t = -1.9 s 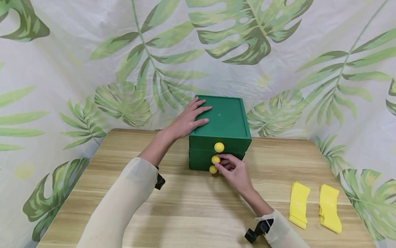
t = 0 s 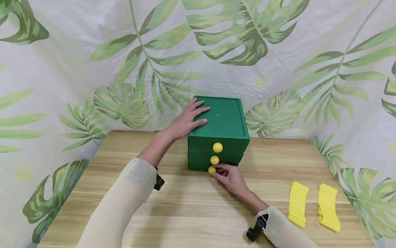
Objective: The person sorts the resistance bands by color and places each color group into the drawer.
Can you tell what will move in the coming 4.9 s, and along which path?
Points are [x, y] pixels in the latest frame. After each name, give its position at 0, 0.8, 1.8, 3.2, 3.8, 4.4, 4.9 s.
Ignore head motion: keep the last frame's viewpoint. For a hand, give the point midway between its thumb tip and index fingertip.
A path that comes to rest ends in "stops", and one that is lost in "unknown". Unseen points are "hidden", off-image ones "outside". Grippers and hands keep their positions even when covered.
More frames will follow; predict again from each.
green drawer with yellow knob: [212, 165] [212, 176] [212, 184] stops
right hand: [204, 171] [204, 187] [204, 202] [238, 197] [264, 200] [283, 209] [286, 213]

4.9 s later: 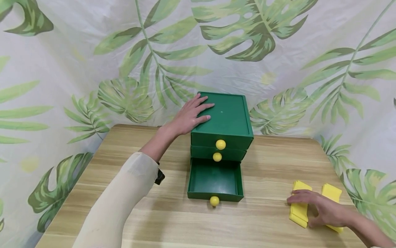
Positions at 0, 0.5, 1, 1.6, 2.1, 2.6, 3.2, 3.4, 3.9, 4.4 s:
yellow resistance band: [299, 205] [297, 206] [293, 207] [291, 207] [288, 204] [283, 196] [283, 192] [280, 191] [270, 186] [260, 181]
right hand: [289, 212] [284, 211] [278, 209] [277, 209] [275, 204] [269, 195] [271, 187] [271, 184] [265, 181] [255, 175]

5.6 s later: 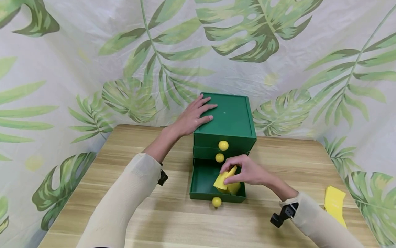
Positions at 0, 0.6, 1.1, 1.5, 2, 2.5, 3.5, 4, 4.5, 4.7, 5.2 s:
yellow resistance band: [226, 181] [214, 183] stops
right hand: [216, 179] [206, 181] [217, 182] [234, 181] [254, 183] [277, 190] [314, 200] [323, 209] [325, 214] [324, 215] [322, 217]

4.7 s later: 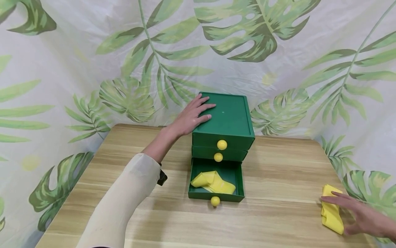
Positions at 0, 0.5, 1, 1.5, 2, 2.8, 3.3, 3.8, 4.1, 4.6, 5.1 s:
yellow resistance band: [332, 209] [332, 209] [330, 210] [326, 210] [318, 206] [315, 209] [314, 207] [315, 206] [317, 204] [309, 200] [301, 188]
right hand: [321, 214] [319, 215] [313, 218] [303, 214] [301, 207] [301, 211] [297, 207] [296, 205] [296, 202] [297, 192] [291, 180]

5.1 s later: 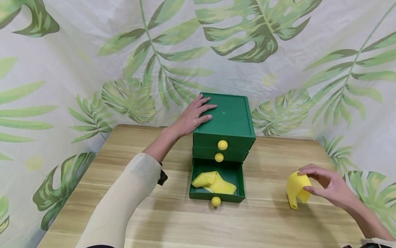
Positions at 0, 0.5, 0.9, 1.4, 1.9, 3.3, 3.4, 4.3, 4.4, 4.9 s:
yellow resistance band: [298, 187] [279, 180] [276, 174] [259, 167] [240, 169] [214, 180] [214, 180] [219, 175] stops
right hand: [292, 181] [282, 174] [275, 170] [259, 164] [239, 163] [208, 177] [208, 177] [215, 181] [216, 182] [214, 197]

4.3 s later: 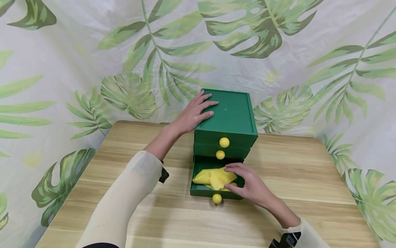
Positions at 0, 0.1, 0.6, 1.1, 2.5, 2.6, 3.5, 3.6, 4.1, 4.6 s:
green drawer with yellow knob: [218, 179] [218, 179] [218, 179] [218, 179] [218, 176] [219, 176] [218, 168] [218, 167] [218, 163] [218, 161]
right hand: [216, 178] [217, 180] [215, 195] [212, 201] [210, 194] [210, 192] [210, 175] [210, 174] [210, 167] [211, 165]

